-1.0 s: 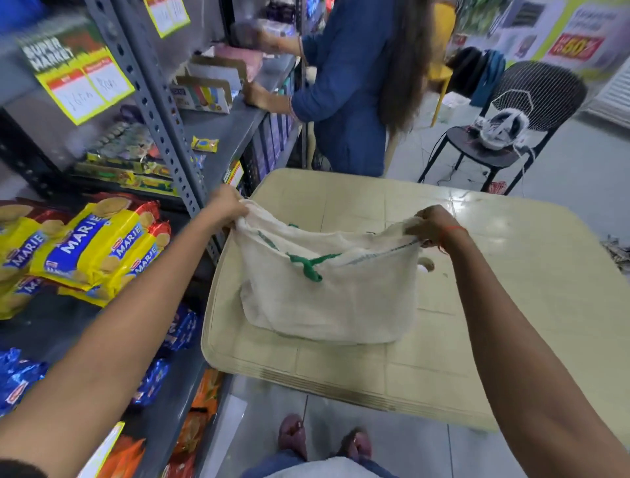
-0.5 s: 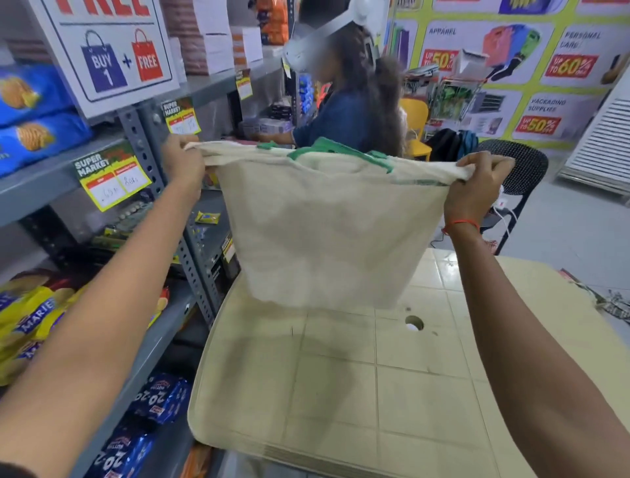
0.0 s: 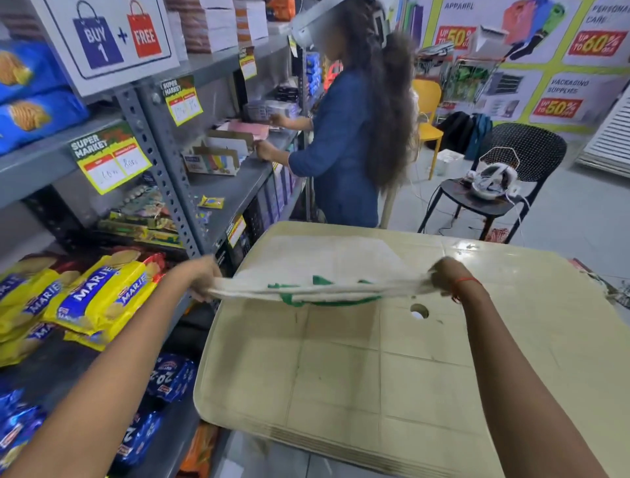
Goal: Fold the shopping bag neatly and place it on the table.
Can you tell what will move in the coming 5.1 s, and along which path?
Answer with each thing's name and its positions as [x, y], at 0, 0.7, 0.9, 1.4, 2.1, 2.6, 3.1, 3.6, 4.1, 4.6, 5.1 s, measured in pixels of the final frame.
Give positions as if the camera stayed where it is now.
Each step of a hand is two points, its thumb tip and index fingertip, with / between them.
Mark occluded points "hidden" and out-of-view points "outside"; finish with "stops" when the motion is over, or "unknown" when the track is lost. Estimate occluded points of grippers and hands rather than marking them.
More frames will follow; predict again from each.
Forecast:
cream cloth shopping bag with green handles: [323, 271] [327, 333] [328, 328] [328, 329] [338, 339] [335, 342] [330, 347] [332, 346] [333, 341] [330, 352] [330, 286]
left hand: [206, 288]/[212, 296] [234, 290]/[232, 299] [257, 283]/[247, 287] [276, 364]/[270, 360] [291, 303]/[286, 295] [263, 368]/[281, 345] [235, 379]/[281, 344] [244, 376]/[268, 351] [330, 328]/[328, 303] [329, 348]/[318, 354] [325, 270]/[327, 263]
right hand: [434, 282]/[431, 285] [418, 302]/[413, 301] [403, 291]/[405, 293] [363, 372]/[363, 367] [374, 314]/[378, 305] [377, 387]/[371, 358] [408, 396]/[399, 370] [426, 385]/[421, 365] [332, 379]/[332, 384] [337, 356]/[339, 350] [343, 273]/[348, 263]

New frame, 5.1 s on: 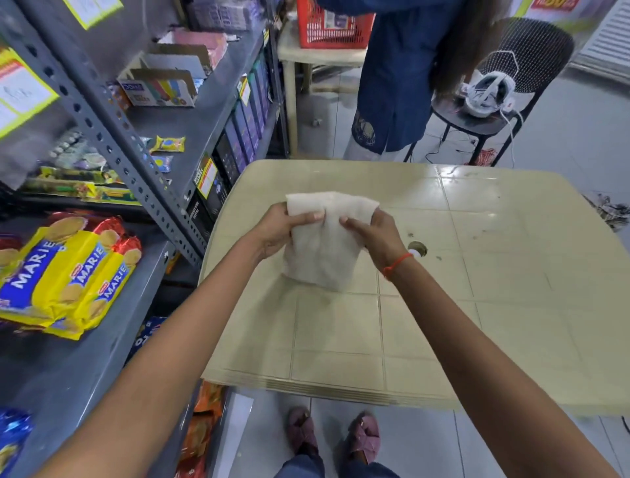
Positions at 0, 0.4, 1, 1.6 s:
cream cloth shopping bag with green handles: [327, 237] [314, 280] [316, 311] [311, 317]
left hand: [319, 220]/[320, 210] [305, 340]/[306, 320] [294, 297]/[289, 297] [294, 298]/[284, 297]
right hand: [341, 221]/[345, 208] [334, 337]/[336, 327] [337, 291]/[339, 296] [329, 299]/[336, 298]

